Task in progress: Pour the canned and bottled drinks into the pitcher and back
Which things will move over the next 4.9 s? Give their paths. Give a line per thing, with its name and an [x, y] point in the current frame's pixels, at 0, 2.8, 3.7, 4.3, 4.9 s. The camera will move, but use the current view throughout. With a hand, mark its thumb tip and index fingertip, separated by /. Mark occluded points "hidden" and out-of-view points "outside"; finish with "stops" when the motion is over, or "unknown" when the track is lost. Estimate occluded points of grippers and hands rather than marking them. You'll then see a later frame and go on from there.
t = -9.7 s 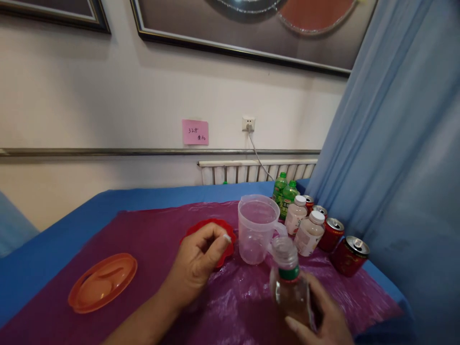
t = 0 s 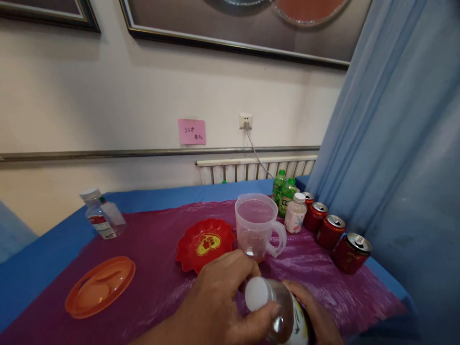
clear bottle with white leaf-print label: [282, 314] [280, 195] [243, 286] [243, 280] [242, 288]
white bottle cap: [257, 293] [181, 304] [218, 276] [219, 263] [220, 269]
left hand: [267, 303]/[255, 294] [199, 298]/[203, 281] [226, 289]/[236, 262] [229, 276]/[222, 260] [228, 283]/[229, 257]
right hand: [281, 334]/[282, 289] [283, 206]/[283, 188] [244, 312]/[247, 269] [244, 302]/[251, 264] [241, 315]/[247, 271]

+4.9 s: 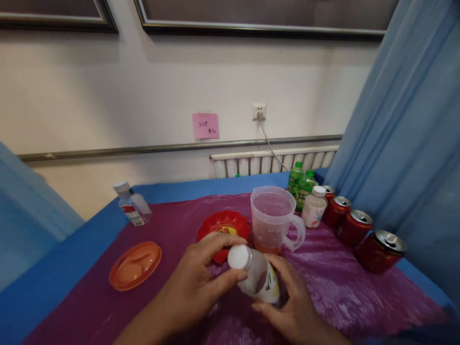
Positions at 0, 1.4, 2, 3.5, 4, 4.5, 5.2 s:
clear bottle with white leaf-print label: [259, 276] [252, 291] [249, 299] hidden [118, 222] stops
clear bottle with pink-white label: [314, 208] [314, 208] [314, 208] [314, 208] [311, 205] [336, 294] [303, 313]
white bottle cap: [239, 257] [240, 266] [241, 252] hidden [103, 203] stops
white bottle cap: [319, 191] [319, 191] [319, 191] [319, 191] [318, 188] [341, 250] [316, 294]
left hand: [246, 270]/[246, 246] [245, 283]/[261, 257] [231, 278]/[244, 231] unknown
right hand: [258, 300]/[263, 260] [253, 320]/[254, 268] [263, 327]/[246, 268] [323, 261]/[323, 255] [302, 206]/[314, 203] [334, 309]/[327, 268] [295, 334]/[286, 292]

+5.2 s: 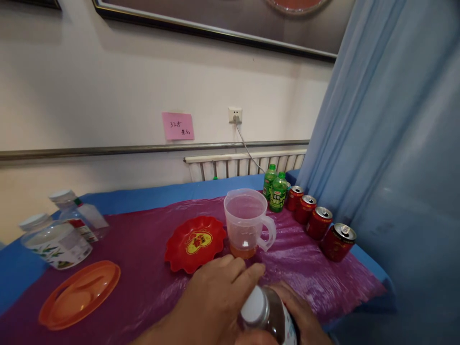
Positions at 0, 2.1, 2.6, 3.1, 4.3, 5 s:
clear bottle with pink-white label: [273, 318] [268, 188] [238, 191] [252, 195] [228, 279] [228, 277]
white bottle cap: hidden hidden hidden [148, 333] [204, 272] [204, 271]
right hand: [267, 342]/[259, 299] [287, 185]/[269, 179] [249, 198]/[234, 202] [269, 192]/[254, 183] [232, 299]/[234, 257] [236, 291]/[238, 256]

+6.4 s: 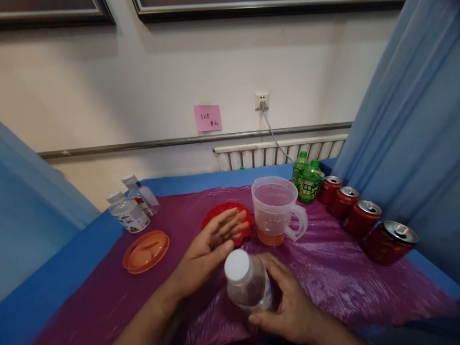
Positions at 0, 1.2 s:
clear bottle with pink-white label: [249, 285] [92, 238]
white bottle cap: [238, 266] [59, 223]
left hand: [231, 243]/[235, 216] [102, 235]/[81, 234]
right hand: [250, 317]/[245, 265] [252, 309]/[246, 280]

